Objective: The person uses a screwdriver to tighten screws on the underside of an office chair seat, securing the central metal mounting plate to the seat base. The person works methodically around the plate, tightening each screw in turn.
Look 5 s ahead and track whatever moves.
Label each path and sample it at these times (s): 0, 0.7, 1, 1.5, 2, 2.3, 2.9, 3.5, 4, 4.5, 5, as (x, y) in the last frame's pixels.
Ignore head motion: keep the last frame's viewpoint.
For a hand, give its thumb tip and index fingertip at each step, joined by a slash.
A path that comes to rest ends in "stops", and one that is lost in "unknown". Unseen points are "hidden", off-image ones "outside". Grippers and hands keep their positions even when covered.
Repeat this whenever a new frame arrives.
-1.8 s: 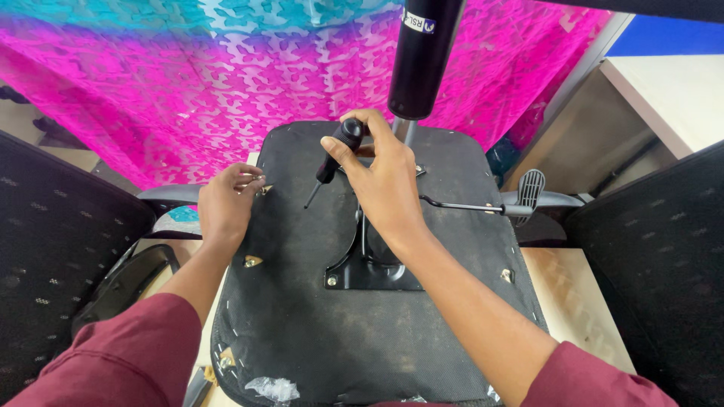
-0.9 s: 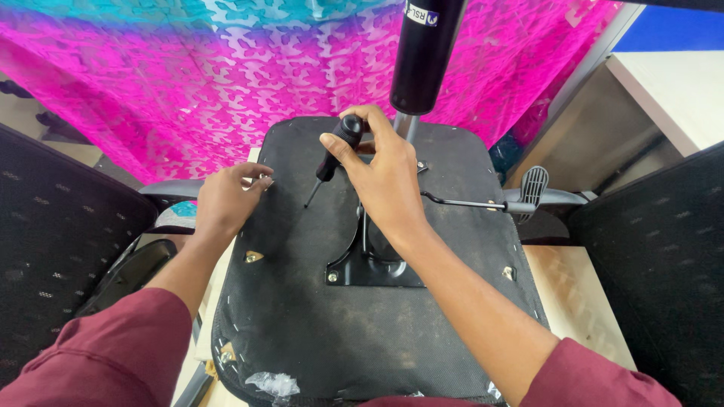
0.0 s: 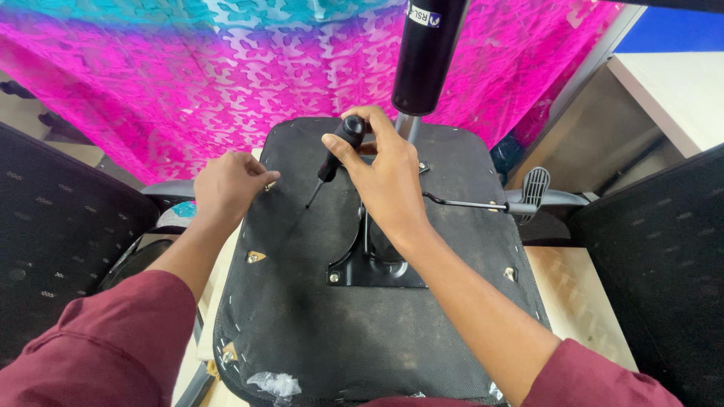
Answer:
black-handled screwdriver: (334, 161) (334, 160) (334, 160) (335, 159) (326, 153) (279, 134) (222, 110) (222, 108) (222, 107) (217, 107) (236, 106)
left hand: (275, 176)/(260, 171) (269, 183)/(267, 181) (277, 181)/(261, 171) (267, 182)/(264, 173) (339, 175)/(334, 128) (302, 135)/(260, 62) (239, 99)/(191, 50) (236, 97)/(195, 41) (224, 95)/(186, 35) (217, 94)/(173, 36) (230, 67)/(214, 31)
right hand: (324, 139)/(346, 124) (322, 137)/(345, 123) (323, 138)/(347, 123) (324, 138)/(346, 121) (327, 136)/(351, 119) (338, 119)/(350, 100) (342, 120)/(338, 123) (341, 118)/(338, 123) (344, 117)/(338, 123) (345, 118)/(339, 122) (360, 112)/(353, 129)

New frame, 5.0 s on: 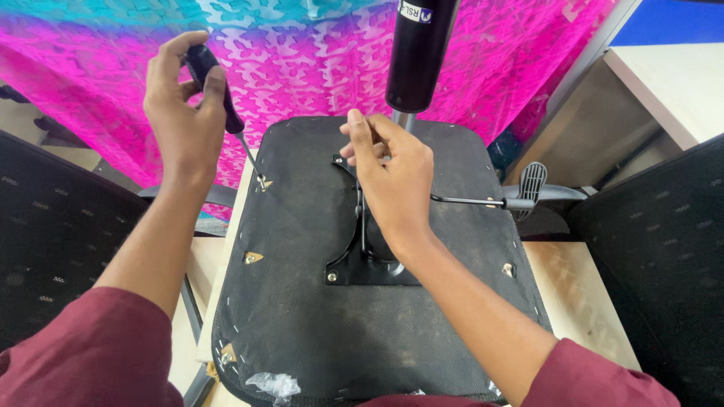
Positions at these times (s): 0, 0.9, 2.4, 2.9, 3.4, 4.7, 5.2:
black-handled screwdriver: (227, 111) (238, 115) (245, 132) (247, 137) (249, 135) (254, 137) (252, 140)
left hand: (220, 72)/(203, 36) (208, 40)/(227, 42) (259, 129)/(230, 102) (270, 143)/(233, 108) (267, 140)/(242, 119) (267, 148)/(240, 121) (268, 148)/(236, 121)
right hand: (351, 114)/(345, 132) (370, 176)/(364, 200) (218, 95)/(199, 60) (227, 107)/(221, 85) (218, 107)/(211, 74) (236, 111)/(234, 82) (228, 124)/(222, 94)

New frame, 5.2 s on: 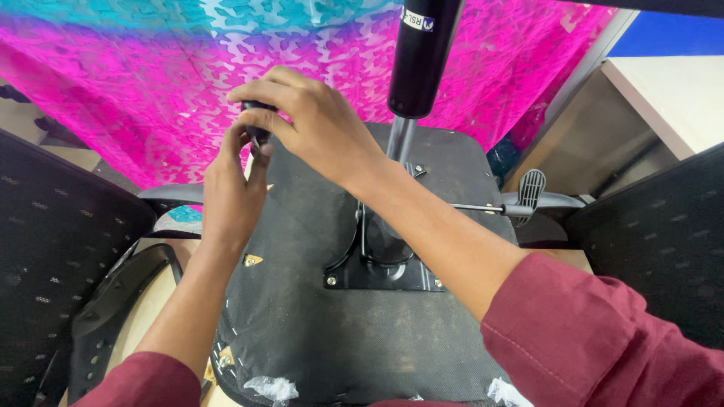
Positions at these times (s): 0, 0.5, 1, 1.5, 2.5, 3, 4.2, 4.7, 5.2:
left hand: (275, 147)/(245, 120) (275, 147)/(254, 126) (283, 151)/(256, 124) (280, 146)/(259, 122) (286, 143)/(259, 107) (281, 141)/(251, 115) (276, 147)/(247, 113) (278, 149)/(252, 111) (274, 146)/(250, 117)
right hand: (238, 122)/(234, 93) (249, 115)/(240, 83) (251, 123)/(250, 98) (242, 122)/(234, 91) (247, 120)/(235, 93) (249, 114)/(242, 83) (245, 131)/(243, 97) (250, 122)/(239, 85) (249, 126)/(238, 88)

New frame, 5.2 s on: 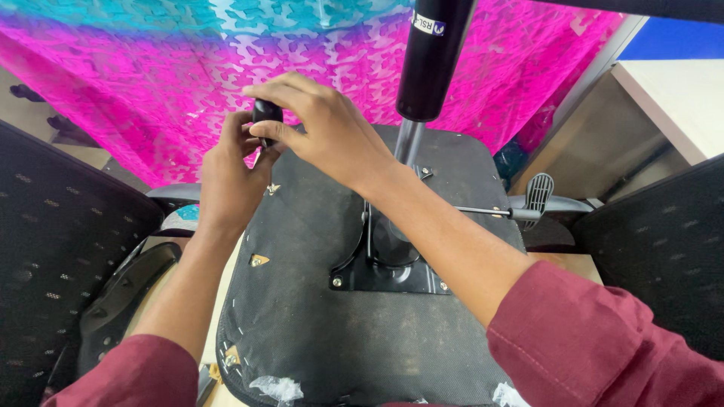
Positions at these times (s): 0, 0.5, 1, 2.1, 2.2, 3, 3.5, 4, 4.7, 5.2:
left hand: (281, 147)/(257, 118) (288, 150)/(257, 115) (285, 142)/(265, 114) (288, 154)/(262, 115) (288, 153)/(263, 120) (286, 153)/(262, 114) (283, 150)/(263, 118) (289, 156)/(253, 116) (288, 156)/(266, 122) (294, 155)/(272, 113)
right hand: (257, 126)/(246, 89) (260, 132)/(251, 105) (252, 116)/(241, 82) (261, 131)/(249, 103) (259, 126)/(250, 92) (259, 130)/(244, 97) (253, 121)/(244, 84) (259, 137)/(252, 109) (266, 127)/(262, 100) (264, 126)/(252, 84)

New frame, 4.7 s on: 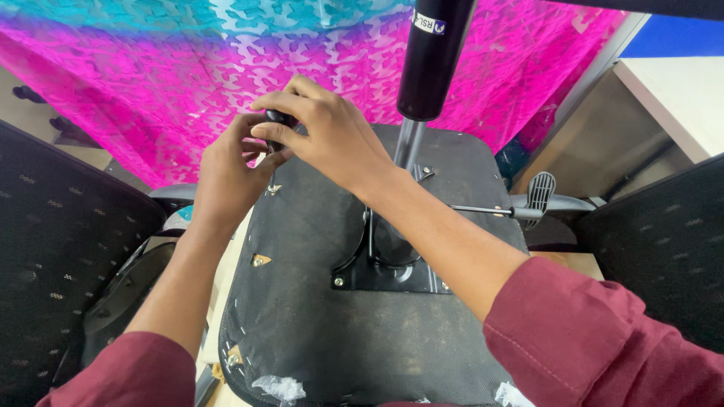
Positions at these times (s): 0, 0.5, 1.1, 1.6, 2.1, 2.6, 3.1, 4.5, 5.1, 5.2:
left hand: (287, 156)/(264, 123) (293, 154)/(270, 113) (290, 154)/(274, 122) (293, 158)/(271, 118) (288, 153)/(264, 121) (289, 152)/(255, 109) (286, 156)/(260, 122) (284, 163)/(255, 132) (283, 159)/(256, 126) (285, 162)/(253, 131)
right hand: (264, 127)/(260, 100) (262, 127)/(249, 85) (269, 118)/(261, 84) (267, 129)/(265, 100) (263, 124)/(262, 86) (264, 132)/(257, 97) (260, 132)/(258, 108) (261, 154)/(255, 123) (256, 138)/(243, 104) (262, 141)/(256, 111)

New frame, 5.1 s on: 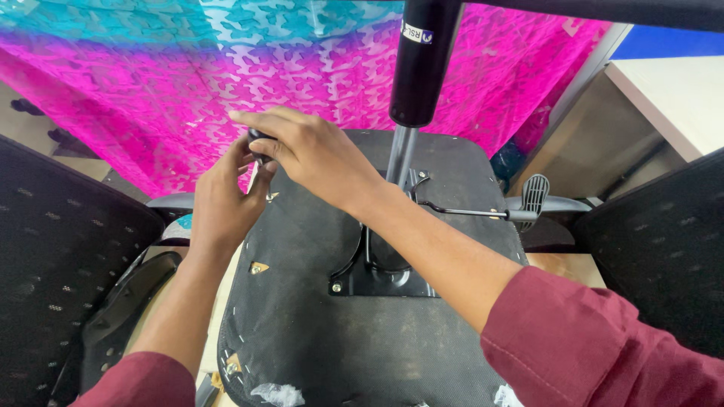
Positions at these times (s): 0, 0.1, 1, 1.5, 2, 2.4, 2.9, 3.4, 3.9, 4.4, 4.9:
left hand: (276, 165)/(249, 132) (278, 167)/(246, 138) (273, 166)/(246, 133) (269, 162)/(248, 130) (271, 177)/(260, 170) (274, 176)/(255, 167) (270, 150)/(245, 124) (278, 196)/(262, 180) (284, 213)/(259, 191) stops
right hand: (248, 145)/(235, 111) (255, 147)/(248, 118) (251, 146)/(238, 114) (247, 143)/(230, 103) (242, 142)/(249, 111) (240, 142)/(232, 112) (244, 135)/(231, 99) (244, 141)/(249, 113) (235, 143)/(249, 118) (239, 136)/(258, 117) (245, 128)/(244, 102)

